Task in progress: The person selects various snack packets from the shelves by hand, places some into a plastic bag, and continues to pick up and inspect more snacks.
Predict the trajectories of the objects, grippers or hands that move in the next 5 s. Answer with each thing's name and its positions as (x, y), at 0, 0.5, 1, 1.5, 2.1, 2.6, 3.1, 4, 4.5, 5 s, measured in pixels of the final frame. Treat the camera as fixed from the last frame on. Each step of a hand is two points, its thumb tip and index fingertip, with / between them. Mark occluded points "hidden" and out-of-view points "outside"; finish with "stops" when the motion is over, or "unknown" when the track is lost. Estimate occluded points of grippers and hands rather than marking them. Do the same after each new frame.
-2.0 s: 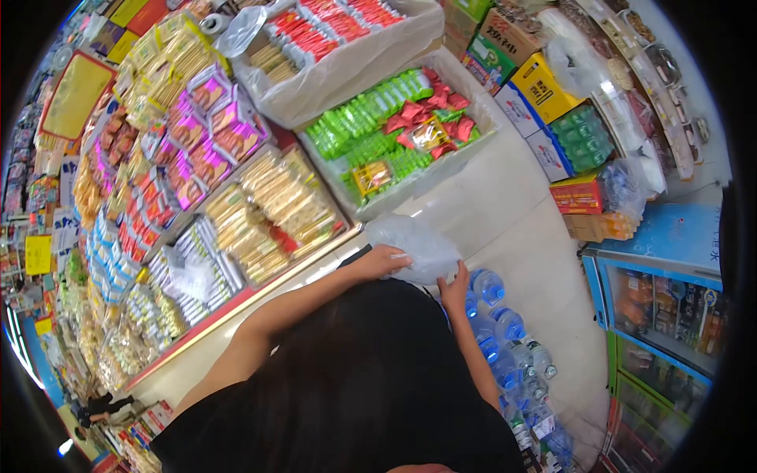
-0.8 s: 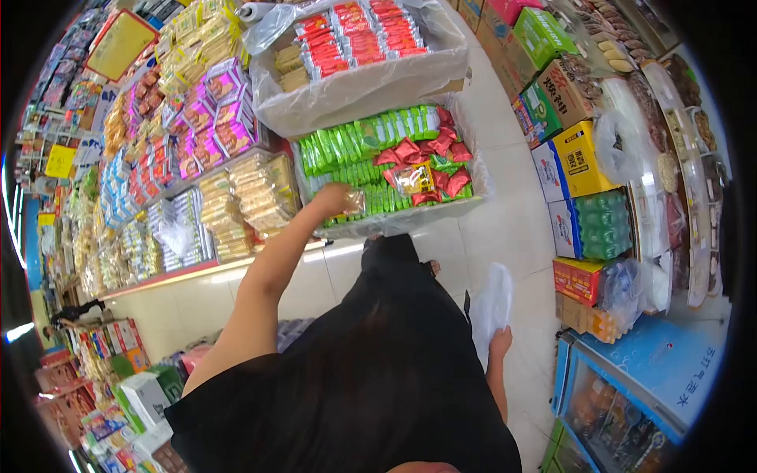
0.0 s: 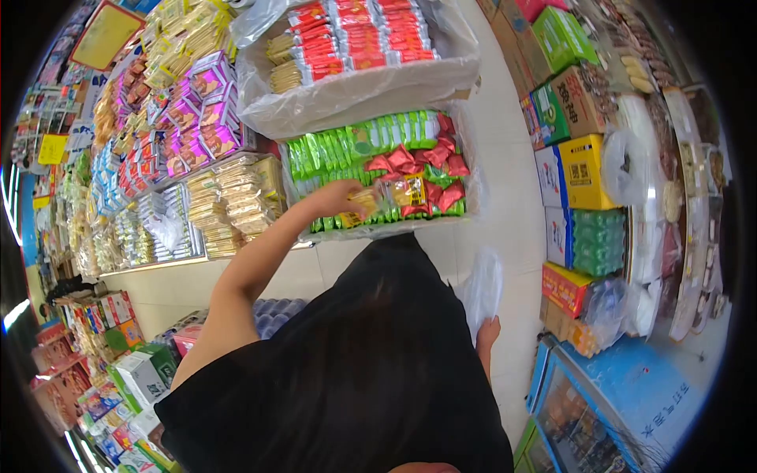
translucent plastic bag: (483, 290) (484, 268) (488, 252) (497, 249) (493, 246) (470, 248) (473, 254) (458, 252) (460, 253) (446, 259)
yellow and clear cake packet: (368, 202) hidden hidden hidden (299, 191) (219, 184) (191, 173) (148, 117) (145, 68) (173, 30)
yellow and clear cake packet: (408, 190) (408, 190) (411, 203) (409, 195) (324, 158) (237, 153) (208, 145) (158, 99) (159, 52) hidden
left hand: (364, 218)/(362, 198) (402, 213)/(406, 181) (405, 221)/(406, 185) (404, 216)/(402, 179) (279, 180)/(310, 157) (204, 175)/(228, 155) (177, 164)/(195, 142) (136, 119)/(149, 102) (130, 72)/(143, 61) (150, 39)/(156, 50)
right hand: (487, 319)/(488, 317) (489, 303)/(491, 302) (497, 285)/(498, 282) (511, 281)/(512, 277) (509, 272)/(510, 271) (483, 266)/(487, 264) (459, 269)/(466, 262) (450, 268)/(459, 257) (453, 281)/(461, 271) (444, 280)/(455, 271)

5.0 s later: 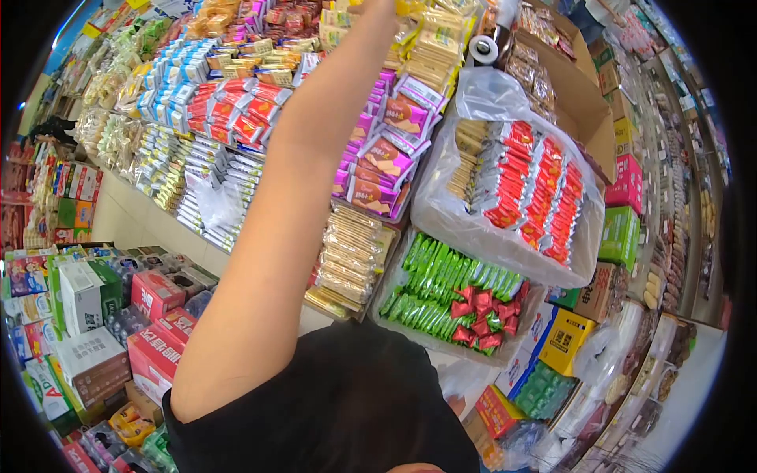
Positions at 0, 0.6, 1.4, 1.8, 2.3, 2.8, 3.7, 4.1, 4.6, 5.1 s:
yellow and clear cake packet: (406, 7) (407, 7) (409, 6) (407, 13) (404, 21) (402, 30) (391, 16) (392, 23) (387, 25) (390, 36)
yellow and clear cake packet: hidden hidden (421, 10) (445, 25) stops
left hand: outside/(360, 1) (395, 7)/outside (412, 22)/outside (451, 34)/(429, 3) (439, 52)/(424, 16) (402, 43)/(409, 12) (399, 28)/(367, 1) (397, 22)/outside (391, 25)/outside (376, 88)/(366, 53)
right hand: (454, 396)/(462, 392) (456, 393)/(465, 387) (449, 397)/(453, 393) (449, 396)/(451, 393) (444, 397)/(446, 393) stops

